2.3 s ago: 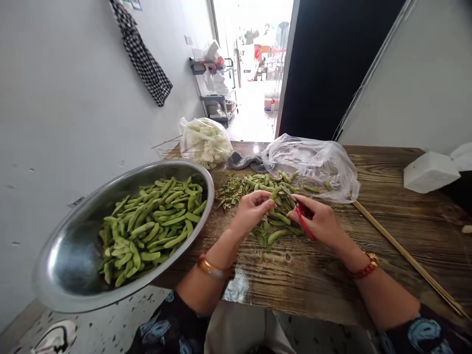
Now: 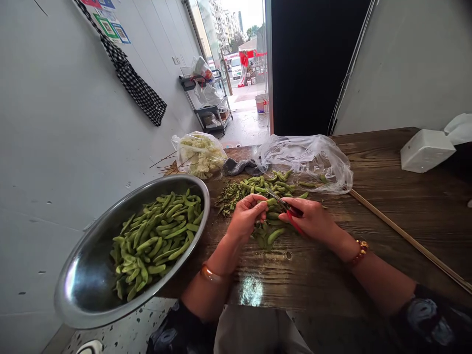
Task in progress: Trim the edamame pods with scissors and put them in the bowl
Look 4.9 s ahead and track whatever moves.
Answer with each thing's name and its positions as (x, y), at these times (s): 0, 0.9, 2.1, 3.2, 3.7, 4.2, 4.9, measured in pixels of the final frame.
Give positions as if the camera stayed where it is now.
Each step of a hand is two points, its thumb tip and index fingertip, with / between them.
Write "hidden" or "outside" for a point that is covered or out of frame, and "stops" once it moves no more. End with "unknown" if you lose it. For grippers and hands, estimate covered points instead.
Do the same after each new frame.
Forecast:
green edamame pod: hidden hidden hidden (262, 208) (262, 208) (265, 210) (255, 195)
left hand: (270, 202)/(267, 203) (266, 200)/(262, 200) (265, 203)/(264, 206) (277, 211)/(278, 208) (275, 207)/(277, 207) (280, 211)/(281, 215) (262, 199)/(261, 198)

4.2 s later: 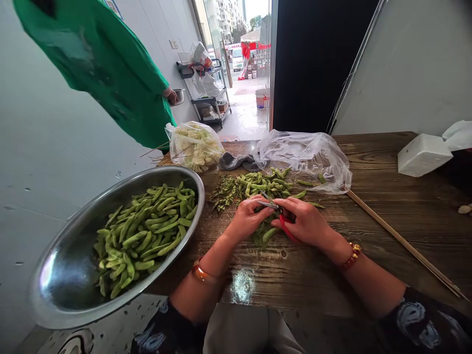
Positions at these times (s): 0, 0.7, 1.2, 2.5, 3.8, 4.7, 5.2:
red-handled scissors: (280, 210) (288, 205) (284, 208) (290, 202) (286, 209) stops
green edamame pod: (261, 207) (252, 191) (265, 199) hidden hidden hidden hidden
left hand: (277, 210)/(277, 213) (259, 196)/(257, 195) (268, 201)/(267, 202) (255, 204)/(252, 199) (272, 207)/(273, 210) (262, 196)/(262, 199) (265, 200)/(266, 200)
right hand: (273, 223)/(272, 204) (277, 213)/(278, 197) (274, 218)/(275, 198) (282, 209)/(283, 196) (277, 215)/(277, 201) stops

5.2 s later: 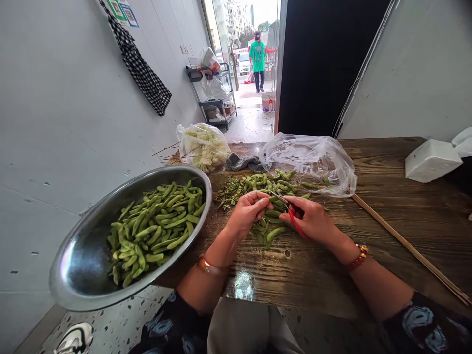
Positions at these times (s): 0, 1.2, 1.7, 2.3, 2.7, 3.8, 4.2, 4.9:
red-handled scissors: (290, 207) (295, 203) (292, 209) (288, 217) (288, 211) (286, 215) (286, 214) (289, 212)
green edamame pod: hidden hidden hidden (267, 213) (271, 195) (263, 206) (268, 207) (271, 202)
left hand: (271, 199)/(271, 200) (257, 203)/(250, 207) (259, 195)/(257, 201) (267, 201)/(263, 206) (272, 201)/(271, 204) (278, 210)/(277, 213) (280, 212)/(279, 213) (274, 204)/(271, 205)
right hand: (280, 216)/(281, 200) (286, 209)/(288, 196) (283, 218)/(282, 203) (283, 228)/(280, 215) (282, 219)/(280, 207) (280, 224)/(278, 217) (278, 225)/(278, 211) (280, 218)/(279, 209)

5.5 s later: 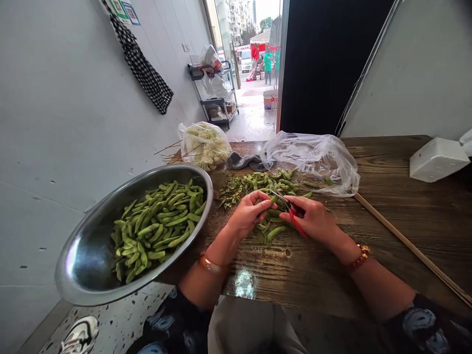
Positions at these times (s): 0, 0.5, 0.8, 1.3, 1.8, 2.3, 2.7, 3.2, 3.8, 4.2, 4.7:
red-handled scissors: (290, 206) (290, 208) (290, 207) (298, 201) (297, 201) (299, 203) (298, 202) (298, 203) (291, 209) (291, 210) (289, 212)
green edamame pod: hidden hidden hidden hidden hidden hidden hidden hidden (258, 200) (270, 202) (269, 206)
left hand: (274, 201)/(269, 202) (279, 205)/(272, 206) (276, 202)/(270, 204) (254, 188)/(248, 192) (251, 190)/(248, 189) (255, 208)/(253, 210) (262, 214)/(252, 215) (253, 206)/(256, 204) (272, 201)/(270, 200) (279, 205)/(276, 204) (281, 207)/(280, 210)
right hand: (281, 215)/(281, 200) (281, 217)/(282, 201) (282, 216)/(283, 201) (290, 206)/(292, 193) (289, 208)/(291, 195) (289, 208)/(291, 194) (289, 207)/(291, 194) (289, 208)/(291, 195) (284, 219)/(283, 202) stops

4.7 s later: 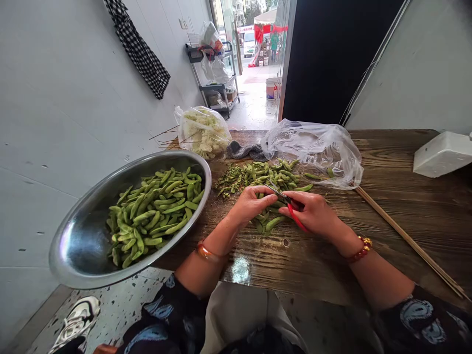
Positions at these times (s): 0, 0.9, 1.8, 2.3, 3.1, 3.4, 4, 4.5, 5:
red-handled scissors: (288, 203) (289, 198) (287, 200) (289, 200) (296, 193) (295, 193) (294, 195) (293, 199) (287, 203)
green edamame pod: (268, 196) (259, 188) (263, 195) (267, 190) hidden hidden hidden hidden hidden
green edamame pod: hidden hidden hidden hidden hidden hidden (249, 185) (261, 186) (266, 196)
left hand: (280, 197)/(280, 200) (268, 187)/(261, 187) (280, 197)/(271, 197) (271, 190)/(268, 189) (263, 195)/(259, 195) (254, 192)/(256, 192) (262, 182)/(254, 187) (268, 184)/(269, 187) (279, 198)/(275, 203)
right hand: (280, 211)/(280, 196) (281, 208)/(282, 192) (279, 210)/(280, 194) (281, 206)/(281, 194) (287, 199)/(288, 187) (286, 200)/(288, 187) (285, 201)/(285, 188) (283, 205)/(282, 193) (281, 210)/(279, 199)

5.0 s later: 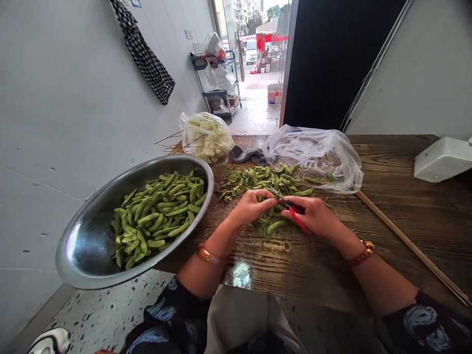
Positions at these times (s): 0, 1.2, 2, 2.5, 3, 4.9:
red-handled scissors: (288, 206) (290, 201) (305, 188) (309, 184) (341, 176) hidden
left hand: (280, 201)/(277, 206) (274, 193)/(268, 196) (285, 190)/(274, 195) (165, 178)/(162, 165) (273, 197)/(274, 193) (316, 187)/(314, 194)
right hand: (283, 213)/(280, 203) (282, 209)/(283, 196) (296, 194)/(298, 183) (302, 189)/(303, 179) (340, 168)/(325, 168) unknown

